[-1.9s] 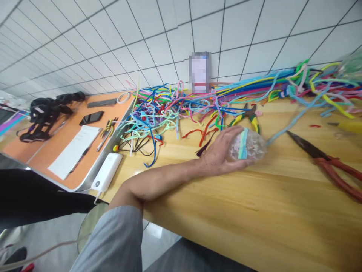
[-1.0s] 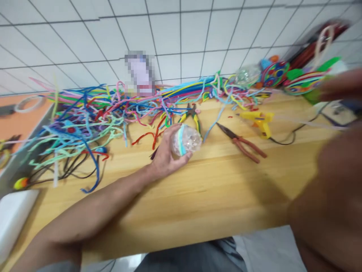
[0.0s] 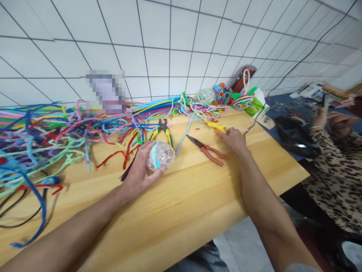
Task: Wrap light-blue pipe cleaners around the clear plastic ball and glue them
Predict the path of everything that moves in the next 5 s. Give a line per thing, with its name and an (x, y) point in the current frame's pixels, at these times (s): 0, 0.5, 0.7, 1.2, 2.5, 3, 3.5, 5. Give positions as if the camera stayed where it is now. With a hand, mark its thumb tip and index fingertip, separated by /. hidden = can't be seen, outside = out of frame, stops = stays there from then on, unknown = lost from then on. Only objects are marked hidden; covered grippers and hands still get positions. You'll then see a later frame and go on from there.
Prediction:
clear plastic ball with light-blue pipe cleaner band: (161, 156) (161, 157) (161, 156) (161, 154) (161, 154) (156, 150) stops
yellow hot glue gun: (219, 128) (227, 119) (212, 129) (189, 141) (188, 150) (181, 143) (193, 145) (210, 118)
left hand: (163, 165)/(157, 142) (163, 165)/(156, 142) (165, 167)/(155, 142) (166, 166)/(155, 141) (168, 168)/(156, 140) (165, 161)/(150, 137) stops
right hand: (220, 133)/(224, 134) (221, 127)/(225, 122) (206, 135)/(208, 134) (186, 146)/(190, 144) (186, 152)/(189, 151) (180, 146)/(183, 144) (187, 147)/(191, 144) (209, 126)/(214, 124)

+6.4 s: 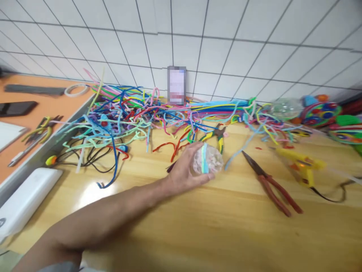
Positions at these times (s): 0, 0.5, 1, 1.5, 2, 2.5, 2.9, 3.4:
yellow hot glue gun: (301, 162) (301, 162) (301, 162) (301, 162) (292, 152) (263, 160) (268, 149) (250, 164)
left hand: (212, 177)/(204, 144) (210, 179)/(207, 148) (213, 178)/(211, 148) (212, 180)/(211, 149) (212, 175)/(208, 145) (211, 172)/(205, 142) (211, 173)/(204, 142) (210, 171)/(201, 140)

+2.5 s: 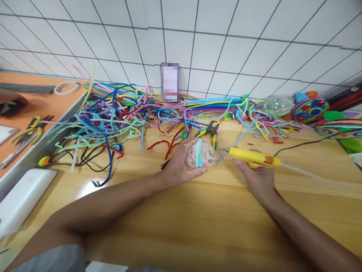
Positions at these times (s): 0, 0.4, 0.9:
yellow hot glue gun: (253, 158) (260, 146) (241, 162)
right hand: (231, 157)/(239, 157) (239, 145)/(244, 148) (224, 162)/(227, 160)

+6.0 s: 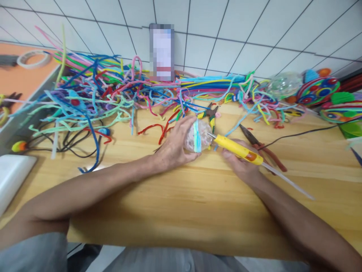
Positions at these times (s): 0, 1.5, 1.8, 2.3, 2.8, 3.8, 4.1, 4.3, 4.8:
yellow hot glue gun: (238, 150) (224, 161) (224, 161) (225, 160) (225, 159) (226, 162) stops
right hand: (221, 151)/(223, 146) (228, 152)/(219, 145) (231, 148)/(218, 145) (229, 149)/(219, 144) (229, 151)/(221, 141) (228, 153)/(221, 141) stops

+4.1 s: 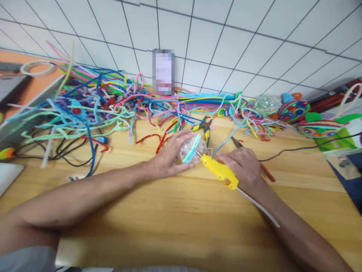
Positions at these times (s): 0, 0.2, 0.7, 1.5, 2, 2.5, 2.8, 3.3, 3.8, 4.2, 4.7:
left hand: (193, 167)/(196, 135) (194, 167)/(196, 135) (194, 166)/(196, 134) (193, 167)/(196, 135) (193, 167)/(196, 135) (193, 166)/(196, 135) (193, 166)/(195, 135) (194, 166)/(196, 134) (194, 165)/(194, 134) (194, 174)/(190, 134) (189, 162)/(191, 135)
right hand: (222, 165)/(215, 153) (221, 164)/(215, 153) (223, 165)/(215, 154) (221, 164)/(215, 153) (224, 166)/(216, 152) (222, 165)/(216, 154) (220, 166)/(215, 156) (219, 163)/(213, 157) (220, 171)/(214, 156) (217, 172)/(212, 157) (214, 169)/(210, 157)

